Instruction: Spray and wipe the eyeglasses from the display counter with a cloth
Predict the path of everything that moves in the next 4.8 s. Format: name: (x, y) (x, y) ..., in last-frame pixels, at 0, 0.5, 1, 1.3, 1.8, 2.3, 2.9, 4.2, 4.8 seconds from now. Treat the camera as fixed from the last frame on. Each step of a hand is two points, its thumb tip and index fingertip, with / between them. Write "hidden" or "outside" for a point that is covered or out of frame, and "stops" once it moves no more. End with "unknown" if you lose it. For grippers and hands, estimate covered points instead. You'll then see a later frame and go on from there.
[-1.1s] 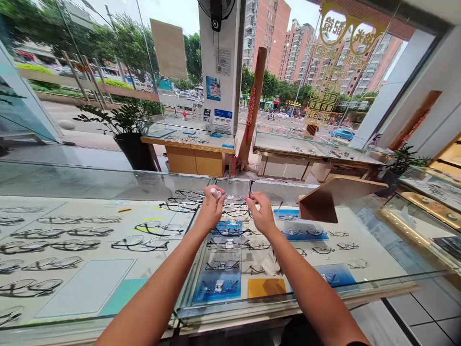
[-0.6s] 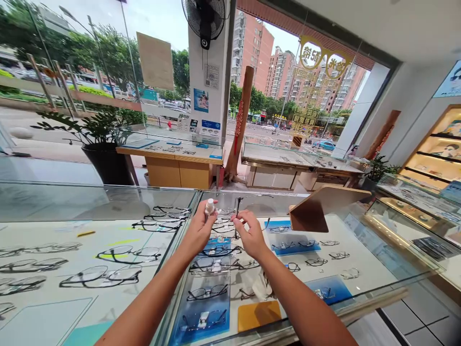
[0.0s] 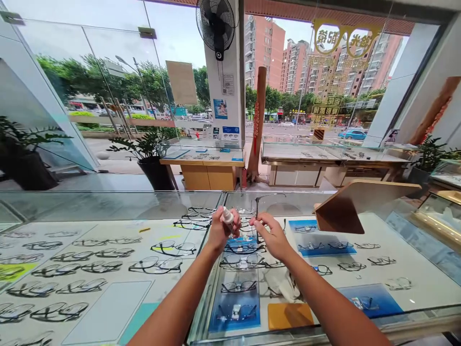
small white spray bottle: (228, 218) (236, 221) (243, 227) (234, 223) (224, 223) stops
thin dark-framed eyeglasses: (251, 219) (250, 219) (259, 213) (259, 213) (261, 213) (263, 212) (279, 204) (261, 220) (257, 226)
cream cleaning cloth: (283, 284) (283, 284) (283, 284) (283, 284) (283, 284) (283, 284) (297, 284) (253, 216) (253, 218)
left hand: (224, 205)/(233, 224) (239, 213)/(238, 228) (253, 224)/(244, 234) (236, 210)/(237, 224) (220, 207)/(227, 217) (219, 208)/(215, 207) (295, 308)/(291, 282) (242, 210)/(249, 216) (255, 220)/(255, 226)
right hand: (254, 221)/(251, 228) (249, 228)/(245, 237) (260, 215)/(255, 222) (262, 214)/(256, 220) (263, 212)/(257, 219) (266, 210)/(260, 216) (278, 203)/(273, 208) (261, 225)/(258, 234) (256, 232)/(253, 244)

